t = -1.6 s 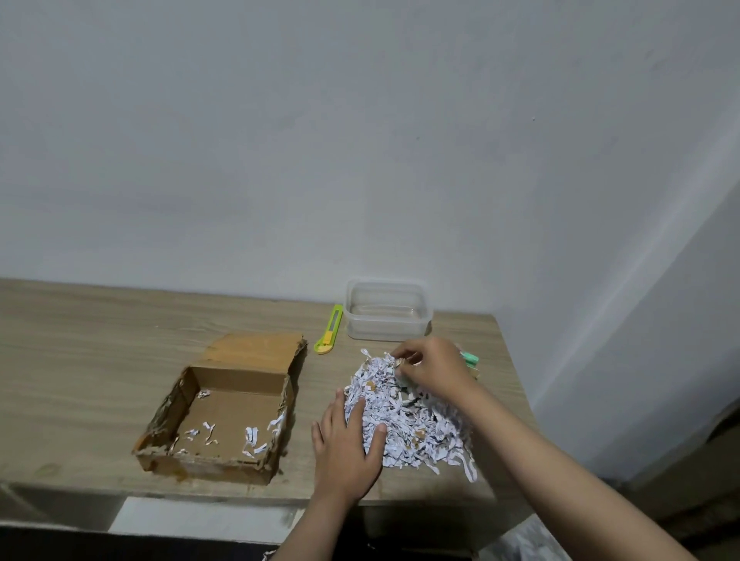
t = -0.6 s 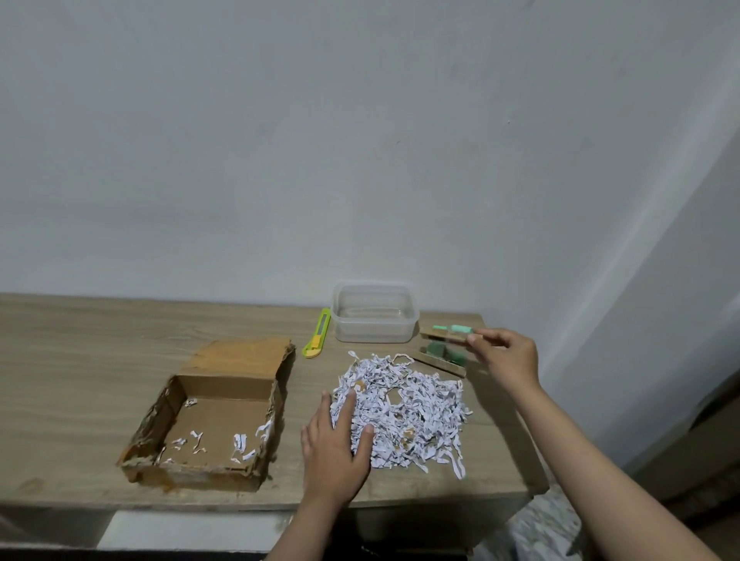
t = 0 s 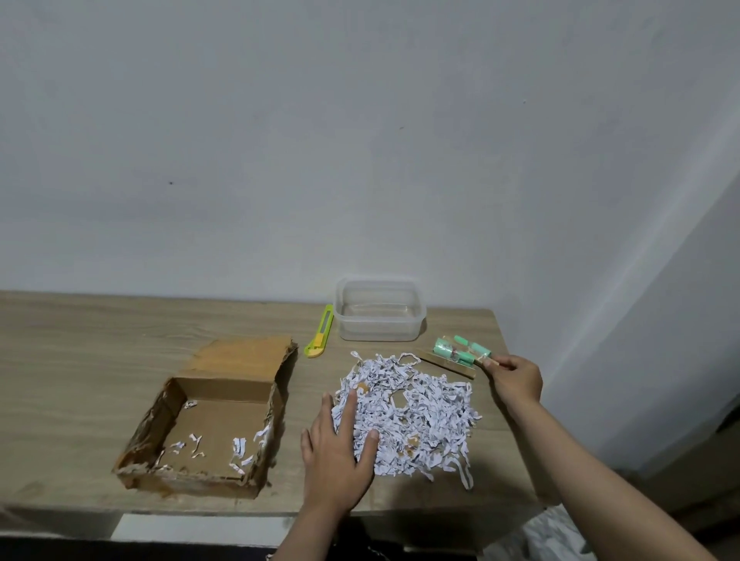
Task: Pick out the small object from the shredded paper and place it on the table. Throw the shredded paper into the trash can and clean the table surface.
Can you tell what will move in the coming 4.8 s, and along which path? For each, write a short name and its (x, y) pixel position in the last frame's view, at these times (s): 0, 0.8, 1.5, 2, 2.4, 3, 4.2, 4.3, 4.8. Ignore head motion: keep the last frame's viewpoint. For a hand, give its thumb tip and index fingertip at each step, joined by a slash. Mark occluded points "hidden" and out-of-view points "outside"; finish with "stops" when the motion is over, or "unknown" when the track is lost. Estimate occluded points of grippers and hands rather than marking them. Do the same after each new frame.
pile of white shredded paper: (405, 416) (394, 414) (389, 412) (385, 415) (388, 439) outside outside outside outside
left hand: (373, 429)/(352, 389) (382, 449)/(375, 407) (382, 397)/(374, 375) (375, 394)/(389, 378) (373, 421)/(391, 405) outside outside outside outside
right hand: (483, 360)/(489, 358) (396, 441)/(393, 415) (399, 396)/(410, 370) (395, 393)/(392, 380) (407, 422)/(404, 404) outside outside outside outside

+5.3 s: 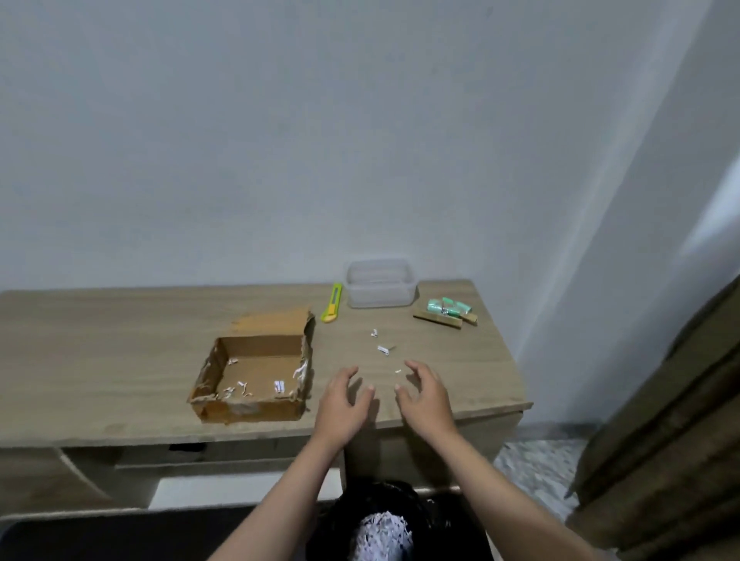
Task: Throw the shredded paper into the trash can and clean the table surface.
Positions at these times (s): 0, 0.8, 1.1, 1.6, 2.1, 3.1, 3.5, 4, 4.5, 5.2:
brown cardboard box with white label: (254, 374) (254, 374) (254, 374) (254, 374) (254, 374) (258, 373) (260, 372) (251, 373) (257, 377) (402, 485)
small white paper scraps: (382, 345) (386, 353) (395, 370) (414, 403) hidden hidden hidden hidden hidden hidden
left hand: (373, 386)/(360, 370) (369, 376)/(361, 361) (369, 378)/(361, 363) (369, 384)/(363, 369) (296, 369)/(305, 355) (235, 401)/(211, 352) (239, 403)/(210, 352) (238, 407)/(175, 345) (225, 392)/(212, 355) (397, 555)/(364, 473)
right hand: (399, 389)/(404, 364) (380, 354)/(375, 345) (399, 373)/(387, 373) (415, 404)/(406, 404) (377, 490)/(372, 489) (289, 356)/(304, 351) (288, 318)/(306, 314) (290, 325)/(287, 340) (278, 374)/(301, 351) (443, 493)/(462, 448)

